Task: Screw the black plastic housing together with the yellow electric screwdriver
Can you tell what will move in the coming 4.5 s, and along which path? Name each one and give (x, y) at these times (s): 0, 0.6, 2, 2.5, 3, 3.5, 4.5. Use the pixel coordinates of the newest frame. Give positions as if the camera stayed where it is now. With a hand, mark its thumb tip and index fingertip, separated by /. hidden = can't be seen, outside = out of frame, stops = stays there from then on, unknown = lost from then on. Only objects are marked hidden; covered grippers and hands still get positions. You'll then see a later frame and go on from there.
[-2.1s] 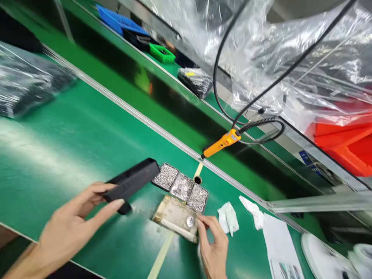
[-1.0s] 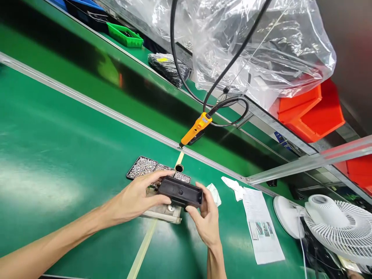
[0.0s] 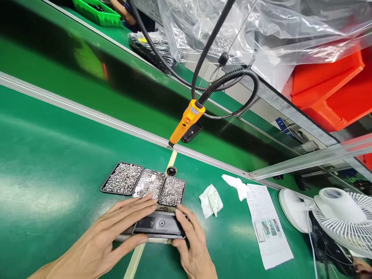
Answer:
yellow electric screwdriver: (187, 122) (187, 122) (187, 122) (187, 122) (187, 122) (187, 134) (192, 206)
left hand: (146, 232)/(157, 206) (152, 184)/(151, 186) (144, 235)/(163, 225) (127, 188)/(133, 184) (125, 178)/(125, 181) (123, 176)/(125, 182) (126, 215)/(129, 207)
right hand: (176, 240)/(178, 211) (193, 236)/(192, 206) (197, 218)/(191, 207) (200, 216)/(194, 205) (189, 141)/(204, 129) (173, 125)/(183, 118) (161, 184)/(153, 193)

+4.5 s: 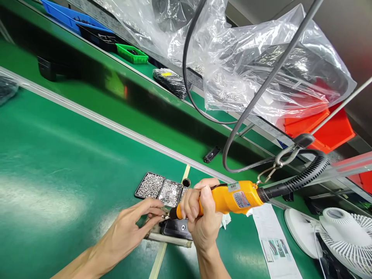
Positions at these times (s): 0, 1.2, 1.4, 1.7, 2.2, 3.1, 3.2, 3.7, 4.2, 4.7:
yellow electric screwdriver: (224, 199) (223, 172) (213, 167) (207, 166) (206, 164) (211, 166) (211, 167) (233, 178) (232, 216) (225, 219)
left hand: (160, 215)/(163, 209) (171, 220)/(178, 203) (173, 239)/(179, 210) (173, 240)/(180, 211) (173, 240)/(180, 213) stops
right hand: (206, 186)/(200, 191) (211, 160)/(211, 165) (203, 156)/(205, 161) (198, 157)/(200, 161) (195, 156)/(198, 161) (200, 158)/(202, 163) (200, 158)/(202, 163) (221, 165)/(220, 171) (213, 202)/(209, 208) (208, 205)/(205, 209)

